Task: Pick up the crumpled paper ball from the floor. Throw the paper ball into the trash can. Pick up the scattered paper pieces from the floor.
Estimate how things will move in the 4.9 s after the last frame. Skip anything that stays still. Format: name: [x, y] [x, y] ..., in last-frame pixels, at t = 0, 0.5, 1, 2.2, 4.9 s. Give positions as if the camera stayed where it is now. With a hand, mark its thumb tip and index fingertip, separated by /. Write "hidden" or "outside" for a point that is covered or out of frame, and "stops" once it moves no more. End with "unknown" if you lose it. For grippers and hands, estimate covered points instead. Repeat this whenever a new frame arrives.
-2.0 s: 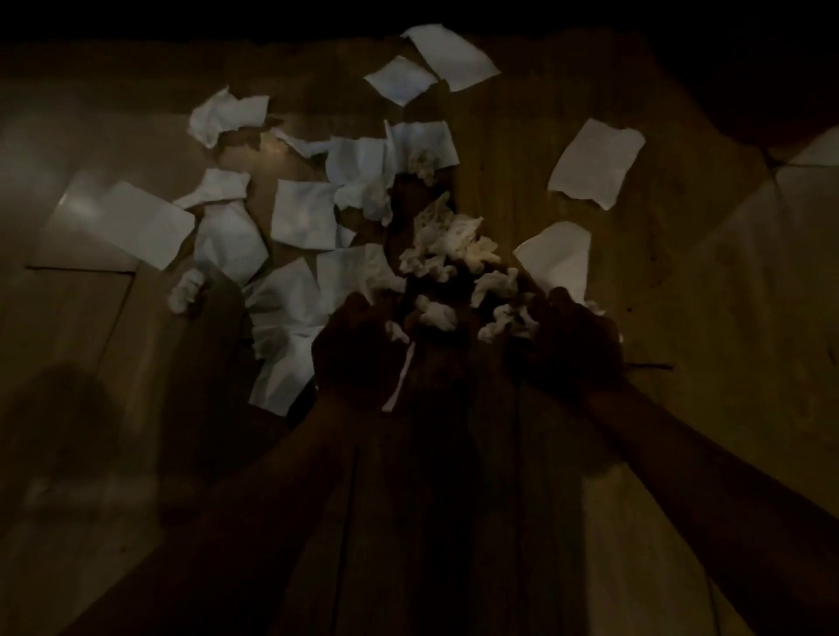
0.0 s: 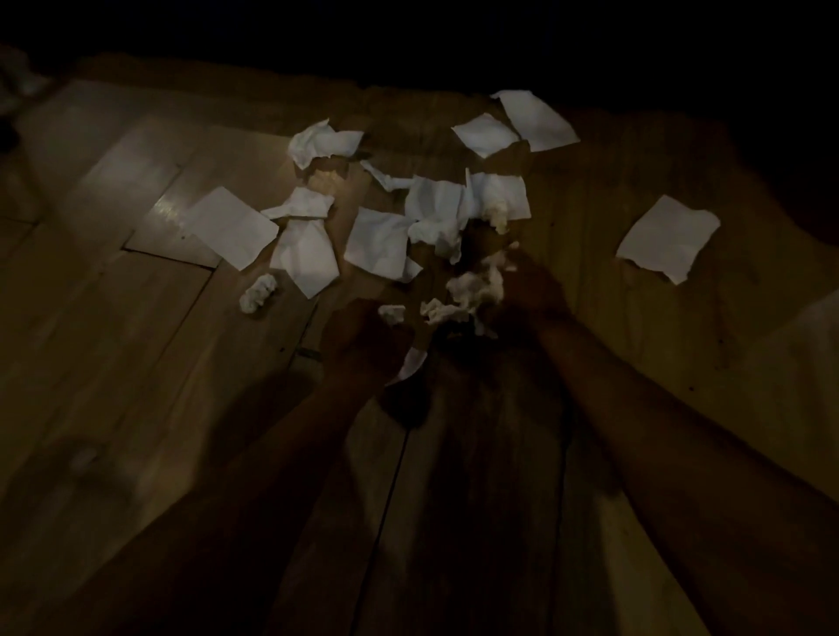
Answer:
wad of crumpled white paper: [477, 288] [517, 282] outside outside hidden
bunch of white paper tissues: [400, 338] [440, 287] outside outside hidden
bunch of white paper pieces: [435, 210] [435, 210] hidden hidden [412, 220]
left hand: [404, 320]/[389, 313] [437, 242]/[415, 213] outside outside [423, 246]/[404, 233]
right hand: [478, 309]/[487, 269] [518, 293]/[531, 288] outside outside [465, 130]/[493, 99]

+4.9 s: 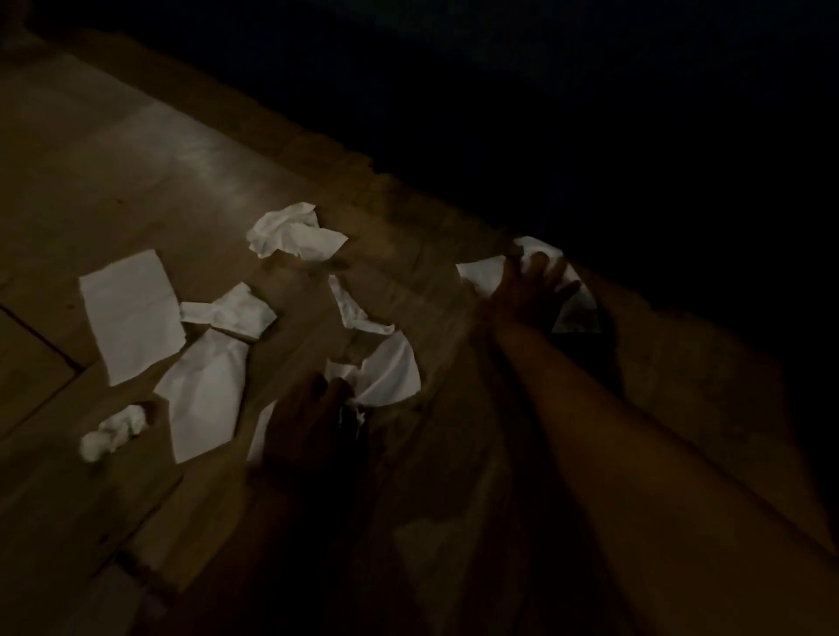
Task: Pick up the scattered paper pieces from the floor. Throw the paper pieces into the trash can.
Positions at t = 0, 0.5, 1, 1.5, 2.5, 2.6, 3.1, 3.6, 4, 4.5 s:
bunch of white paper pieces: [357, 383] [334, 390] [215, 387] [120, 416] [189, 383] [198, 376] [450, 200] outside outside outside
bunch of white paper scraps: [524, 273] [437, 289] [351, 302] [265, 313] [309, 268] [318, 271] [508, 195] outside outside outside
left hand: [359, 422]/[344, 393] [325, 398]/[312, 370] [229, 388]/[197, 381] [158, 413]/[111, 396] [212, 377]/[197, 366] [214, 370]/[202, 374] [473, 202]/[444, 219] outside unknown
right hand: [464, 281]/[511, 251] [416, 313]/[424, 298] [315, 317]/[330, 306] [222, 344]/[239, 314] [275, 289]/[300, 278] [294, 285]/[316, 281] [488, 163]/[502, 196] outside outside outside

